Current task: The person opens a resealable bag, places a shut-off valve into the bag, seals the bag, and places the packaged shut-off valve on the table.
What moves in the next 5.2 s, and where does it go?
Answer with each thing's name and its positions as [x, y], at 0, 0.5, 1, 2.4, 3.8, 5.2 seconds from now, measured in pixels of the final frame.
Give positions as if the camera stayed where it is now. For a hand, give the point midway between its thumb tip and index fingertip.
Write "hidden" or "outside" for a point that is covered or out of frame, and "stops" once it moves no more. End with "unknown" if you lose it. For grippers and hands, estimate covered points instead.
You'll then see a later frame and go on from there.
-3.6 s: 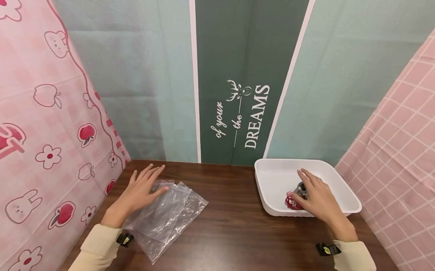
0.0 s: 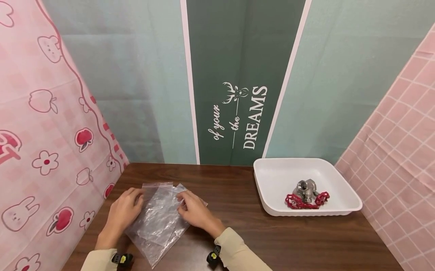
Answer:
clear resealable plastic bag: [154, 211] [154, 211] [154, 211] [157, 212] [170, 206] [203, 200]
left hand: [145, 196] [141, 197] [140, 201] [142, 203] [157, 201] [193, 197]
right hand: [180, 205] [174, 205] [172, 205] [173, 202] [189, 199] [225, 191]

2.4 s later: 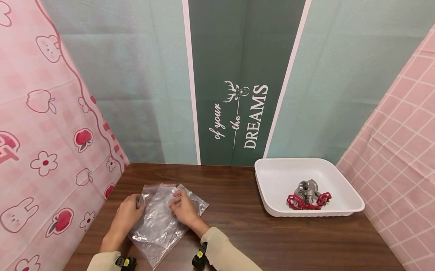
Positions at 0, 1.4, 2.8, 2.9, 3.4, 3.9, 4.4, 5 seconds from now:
clear resealable plastic bag: [157, 212] [170, 207] [204, 201] [206, 200] [217, 200] [220, 200] [224, 203] [223, 209]
left hand: [143, 204] [157, 202] [193, 197] [195, 197] [205, 198] [209, 188] [213, 191] [214, 193]
right hand: [174, 203] [190, 200] [226, 191] [228, 191] [238, 189] [242, 190] [246, 185] [242, 189]

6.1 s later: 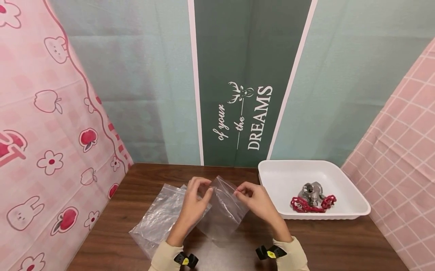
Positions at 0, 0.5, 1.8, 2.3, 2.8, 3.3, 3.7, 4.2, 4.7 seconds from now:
left hand: [216, 188] [228, 197] [228, 204] [225, 201] [225, 197] [225, 206] [228, 210] [225, 207] [225, 207]
right hand: [240, 196] [236, 197] [232, 202] [235, 201] [238, 200] stops

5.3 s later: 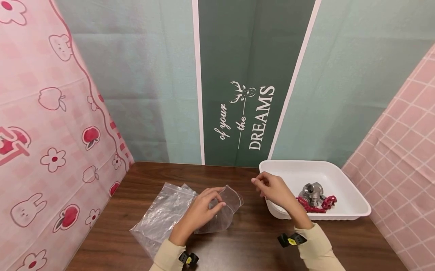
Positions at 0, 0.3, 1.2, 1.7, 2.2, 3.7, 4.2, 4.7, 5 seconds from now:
right hand: [258, 184] [266, 180] [291, 181] [311, 181] [322, 184] [317, 194] [315, 193] [316, 191] [318, 189]

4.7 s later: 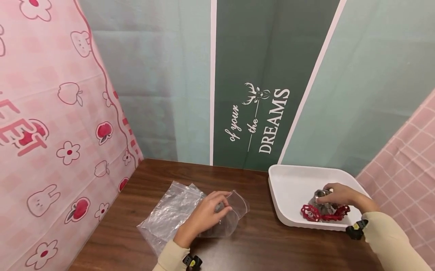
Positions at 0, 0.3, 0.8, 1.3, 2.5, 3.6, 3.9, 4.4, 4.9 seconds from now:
metal shut-off valve with red handwheel: [328, 205] [330, 202] [332, 200] [334, 200] [330, 197] [325, 196] [323, 197] [317, 198] [310, 198]
right hand: [327, 199] [330, 197] [330, 195] [329, 194] [327, 194] [317, 193] [313, 194] [305, 196] [297, 198]

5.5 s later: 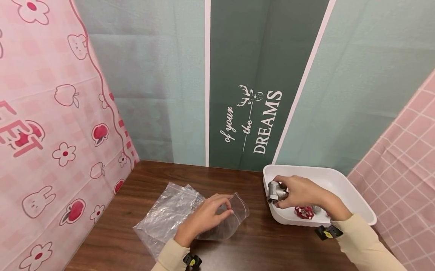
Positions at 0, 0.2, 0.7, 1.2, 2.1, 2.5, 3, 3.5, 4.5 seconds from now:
clear resealable plastic bag: [222, 218] [222, 219] [224, 219] [224, 219] [225, 221] [225, 222] [225, 224] [225, 225] [225, 231]
metal shut-off valve with red handwheel: [291, 196] [287, 198] [278, 199] [270, 202] [259, 208] [256, 209] [251, 211] [249, 212] [240, 218]
left hand: [235, 215] [236, 215] [238, 215] [238, 215] [240, 217] [241, 219] stops
right hand: [279, 198] [277, 199] [270, 202] [262, 206] [252, 215] [251, 216] [253, 211] [251, 211] [248, 216]

